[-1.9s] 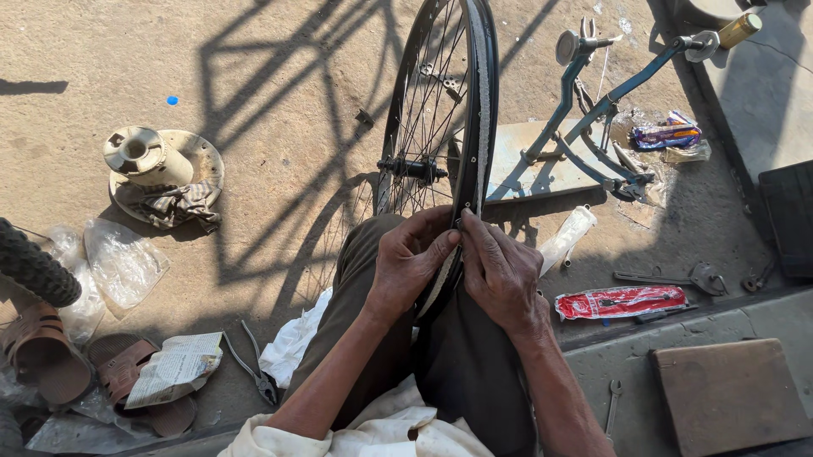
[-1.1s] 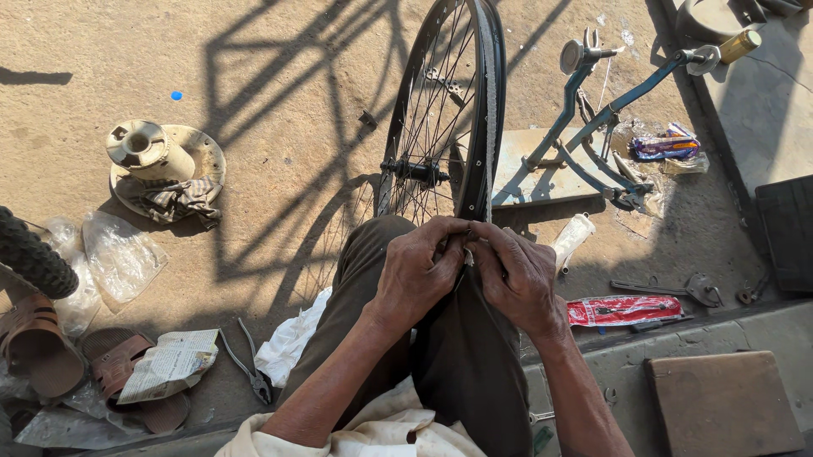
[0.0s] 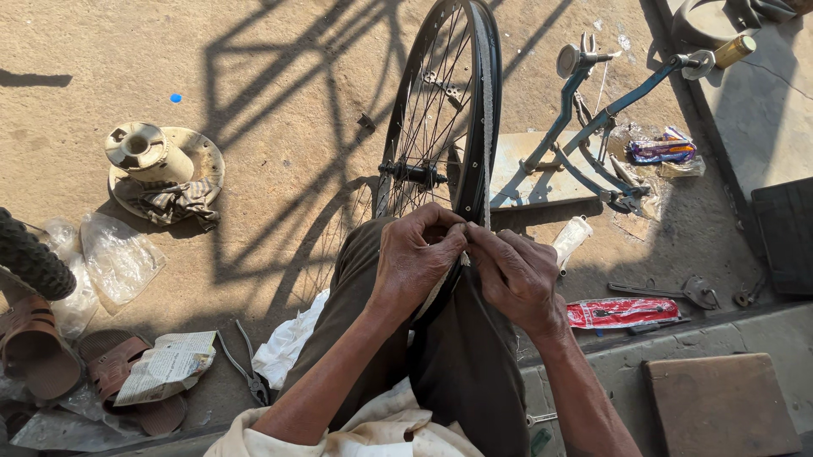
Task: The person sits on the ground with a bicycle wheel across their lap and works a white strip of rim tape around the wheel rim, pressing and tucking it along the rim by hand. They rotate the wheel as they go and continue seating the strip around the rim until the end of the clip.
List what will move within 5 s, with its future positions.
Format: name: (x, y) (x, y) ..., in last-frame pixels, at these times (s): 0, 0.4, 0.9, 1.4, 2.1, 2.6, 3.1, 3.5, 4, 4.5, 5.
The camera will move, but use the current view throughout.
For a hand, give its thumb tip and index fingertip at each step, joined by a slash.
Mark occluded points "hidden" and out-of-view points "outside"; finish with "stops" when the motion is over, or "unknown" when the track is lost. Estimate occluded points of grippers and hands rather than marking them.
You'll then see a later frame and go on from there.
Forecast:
black spoked bicycle wheel: (441, 157) (441, 155) (439, 151) (436, 148) (444, 148) (454, 155) (455, 159) (449, 160) (457, 173) (446, 166) (448, 169)
white cloth rim tape strip: (486, 197) (488, 200) (491, 201) (486, 192) (523, 191) (500, 224) (486, 234) (479, 241) (486, 253) (481, 247) (489, 256)
left hand: (463, 229)/(464, 228) (460, 230)/(462, 228) (466, 231)/(467, 226) (466, 226)/(466, 221) (470, 226)/(469, 223) (476, 241)/(474, 234) (473, 233)/(475, 237) (470, 234)/(473, 236) (473, 243)/(479, 243) stops
right hand: (471, 244)/(473, 225) (468, 253)/(471, 229) (474, 262)/(476, 238) (486, 252)/(482, 227) (527, 269)/(527, 224) (516, 316)/(510, 289) (442, 380)/(448, 333) outside/(547, 399) (516, 354)/(519, 313) outside/(428, 443) (624, 404)/(622, 371)

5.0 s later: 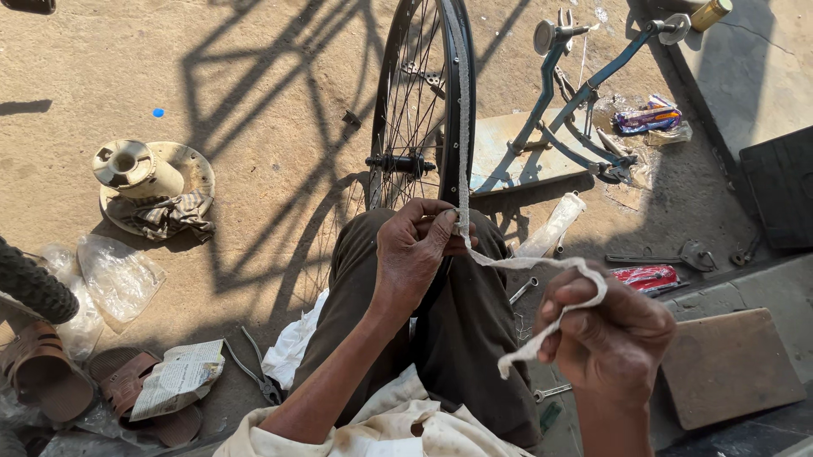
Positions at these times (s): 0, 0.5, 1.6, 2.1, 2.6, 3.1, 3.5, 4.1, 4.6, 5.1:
white cloth rim tape strip: (464, 218) (469, 214) (471, 212) (467, 213) (465, 211) (454, 224) (459, 224) (455, 228) (465, 231) (458, 234)
left hand: (448, 214)/(455, 213) (456, 220)/(461, 214) (459, 226)/(463, 217) (456, 223)/(460, 222) (449, 222)/(455, 223) (442, 213)/(447, 217) (448, 221)/(452, 222) (446, 224)/(450, 224) stops
right hand: (580, 317)/(576, 292) (492, 181)/(493, 165) (485, 202)/(473, 172) (474, 241)/(472, 231) (470, 237)/(465, 227) (449, 301)/(454, 291) (456, 255)/(460, 243) (456, 293)/(456, 282) (476, 264)/(473, 253) (448, 322)/(451, 307)

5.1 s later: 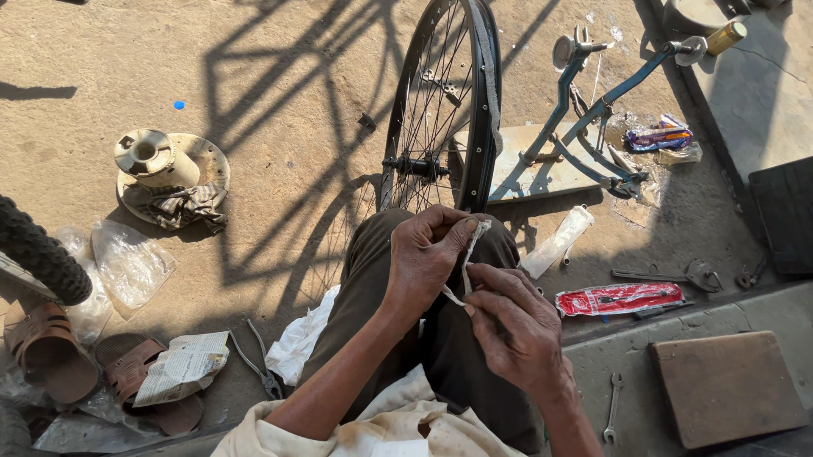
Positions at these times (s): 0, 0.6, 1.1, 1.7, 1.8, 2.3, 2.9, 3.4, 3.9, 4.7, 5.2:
black spoked bicycle wheel: (441, 154) (447, 153) (444, 153) (452, 150) (452, 149) (445, 146) (447, 150) (444, 152) (445, 152) (451, 150) (461, 149)
white cloth rim tape strip: (481, 228) (488, 228) (486, 236) (495, 225) (499, 222) (488, 226) (490, 222) (488, 221) (494, 222) (477, 221) (486, 222)
right hand: (469, 308)/(473, 294) (493, 258)/(496, 242) (495, 266)/(490, 249) (518, 210)/(511, 190) (525, 205)/(528, 176) (541, 211)/(541, 190) (472, 259)/(486, 243) (478, 241)/(487, 228) (460, 291)/(451, 279) (455, 379)/(452, 357) (491, 267)/(494, 244)

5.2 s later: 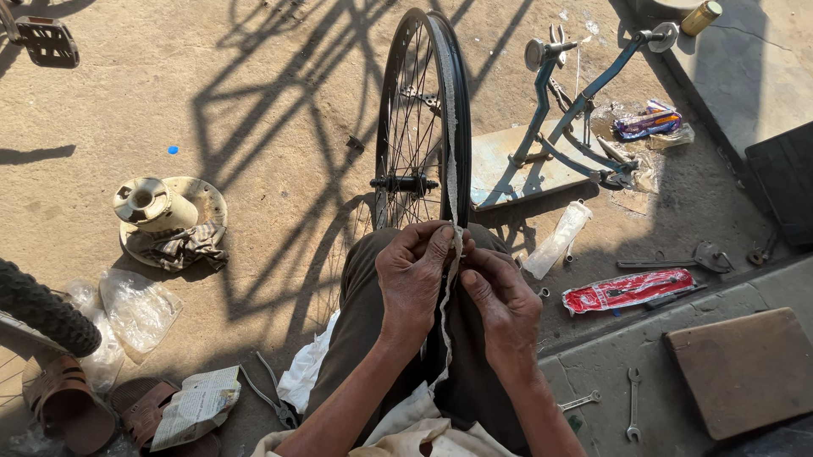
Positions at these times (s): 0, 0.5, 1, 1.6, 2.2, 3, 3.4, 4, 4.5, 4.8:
white cloth rim tape strip: (456, 234) (461, 237) (468, 230) (464, 224) (461, 231) (469, 226) (469, 230) (467, 227) (463, 223) (471, 223)
left hand: (446, 233)/(452, 227) (449, 230)/(455, 228) (460, 226)/(463, 227) (464, 236)/(465, 225) (455, 232)/(457, 225) (462, 236)/(466, 226) (465, 236)/(468, 229) (468, 235)/(468, 231) (468, 234)/(463, 216) (473, 233)/(471, 224)
right hand: (466, 276)/(468, 253) (473, 277)/(475, 271) (490, 290)/(478, 269) (461, 298)/(455, 285) (503, 255)/(490, 247) (473, 256)/(468, 252) (474, 259)/(476, 262) (474, 270)/(471, 258) (471, 284)/(466, 259) (480, 283)/(474, 255)

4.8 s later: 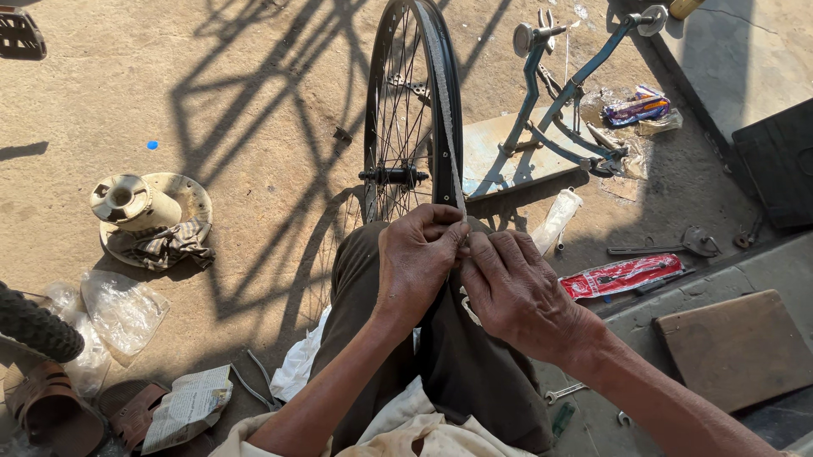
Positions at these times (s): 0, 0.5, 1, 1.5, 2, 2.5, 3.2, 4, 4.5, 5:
black spoked bicycle wheel: (414, 160) (414, 160) (409, 166) (410, 165) (413, 165) (405, 172) (407, 174) (411, 175) (410, 186) (405, 178)
white cloth rim tape strip: (462, 215) (458, 218) (451, 216) (458, 215) (462, 218) (444, 225) (453, 232) (452, 242) (463, 231) (447, 225)
left hand: (465, 224)/(463, 214) (456, 214)/(461, 216) (447, 217)/(451, 215) (455, 220)/(457, 219) (461, 221)/(463, 220) (443, 215)/(447, 213) (453, 228)/(455, 229) (454, 233)/(457, 226) (453, 214)/(456, 209) (441, 213)/(444, 208)
right hand: (473, 274)/(466, 246) (470, 265)/(472, 244) (462, 254)/(450, 246) (451, 254)/(452, 249) (460, 259)/(467, 258) (438, 304)/(444, 296) (459, 320)/(465, 307) (447, 337)/(452, 327) (524, 247)/(536, 238) (500, 258)/(506, 243)

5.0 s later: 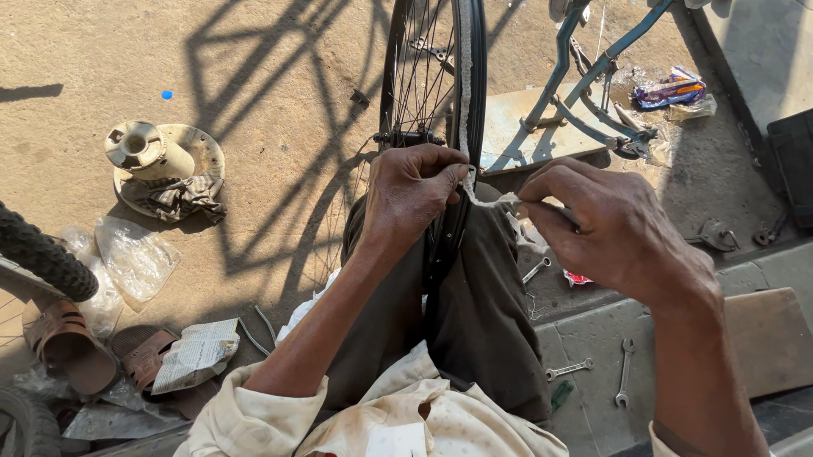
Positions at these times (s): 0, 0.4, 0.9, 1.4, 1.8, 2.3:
black spoked bicycle wheel: (431, 129) (430, 127) (438, 119) (438, 106) (445, 108) (453, 116)
white cloth rim tape strip: (470, 178) (467, 179) (487, 154) (495, 132) (498, 150) (491, 129)
left hand: (464, 168)/(467, 163) (462, 163)/(465, 159) (464, 161)/(472, 152) (499, 168)/(492, 117) (489, 165)/(493, 134) (489, 161)/(491, 128)
right hand: (523, 212)/(531, 197) (506, 210)/(515, 199) (510, 105)/(517, 100) (512, 125)/(518, 117) (535, 154)/(541, 143) (499, 100)/(506, 96)

